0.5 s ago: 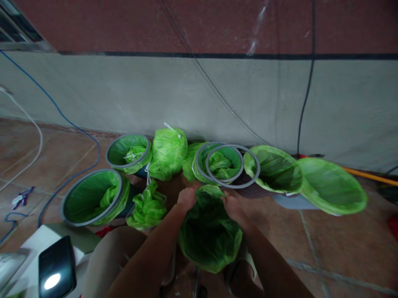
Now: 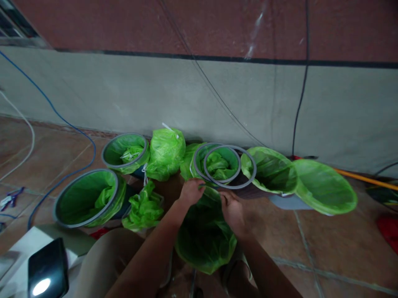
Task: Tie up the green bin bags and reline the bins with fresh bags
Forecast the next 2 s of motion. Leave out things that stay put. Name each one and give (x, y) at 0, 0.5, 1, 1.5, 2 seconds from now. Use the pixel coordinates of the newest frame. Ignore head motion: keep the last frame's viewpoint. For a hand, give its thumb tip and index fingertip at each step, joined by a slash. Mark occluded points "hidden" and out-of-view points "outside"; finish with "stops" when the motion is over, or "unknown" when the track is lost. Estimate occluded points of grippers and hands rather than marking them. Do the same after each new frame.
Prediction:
grey plastic bin rim ring: (229, 166) (229, 166) (234, 166) (207, 224) (206, 226)
left hand: (204, 188)/(205, 185) (199, 195)/(204, 189) (191, 178)/(189, 174) (181, 199)/(180, 204) (177, 207)/(178, 205)
right hand: (223, 196)/(220, 193) (220, 198)/(219, 196) (245, 184)/(246, 187) (234, 238)/(234, 247) (234, 239)/(236, 235)

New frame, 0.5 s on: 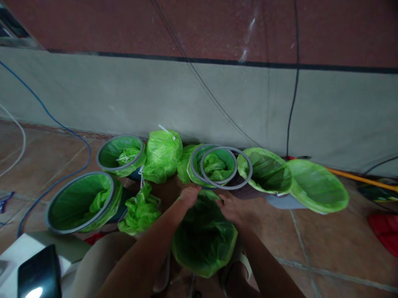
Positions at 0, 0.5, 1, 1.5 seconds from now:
grey plastic bin rim ring: (226, 168) (230, 167) (204, 226) (203, 228)
left hand: (197, 197)/(201, 191) (188, 180)/(186, 176) (178, 202)/(177, 206) (174, 209)/(175, 207)
right hand: (217, 200)/(216, 197) (241, 185)/(243, 187) (231, 239)/(231, 248) (231, 240)/(233, 236)

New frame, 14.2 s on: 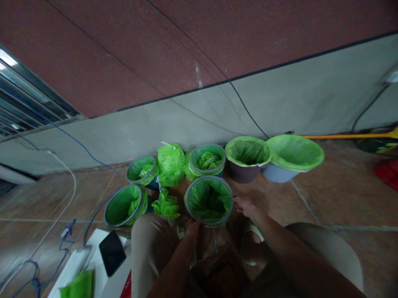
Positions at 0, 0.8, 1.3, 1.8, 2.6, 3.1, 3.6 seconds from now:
blue bin lined with a green bag: (209, 201) (199, 207) (203, 211) (201, 203) (195, 204) (194, 209) (196, 216)
grey plastic bin rim ring: (209, 200) (198, 205) (203, 210) (200, 203) (191, 200) (192, 207) (194, 215)
left hand: (202, 219)/(201, 219) (197, 215)/(193, 208) (219, 228)/(218, 230) (207, 231)/(210, 227) (203, 216)/(206, 212) (200, 231)/(204, 228) (206, 207)/(203, 199)

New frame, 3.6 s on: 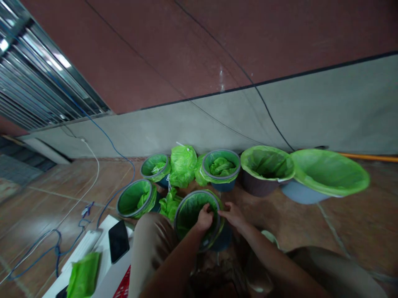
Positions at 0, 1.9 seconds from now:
blue bin lined with a green bag: (200, 221) (207, 235)
grey plastic bin rim ring: (199, 220) (207, 234)
left hand: (212, 214)/(210, 205) (225, 216)/(228, 215)
right hand: (218, 212)/(222, 205) (225, 207)/(224, 207)

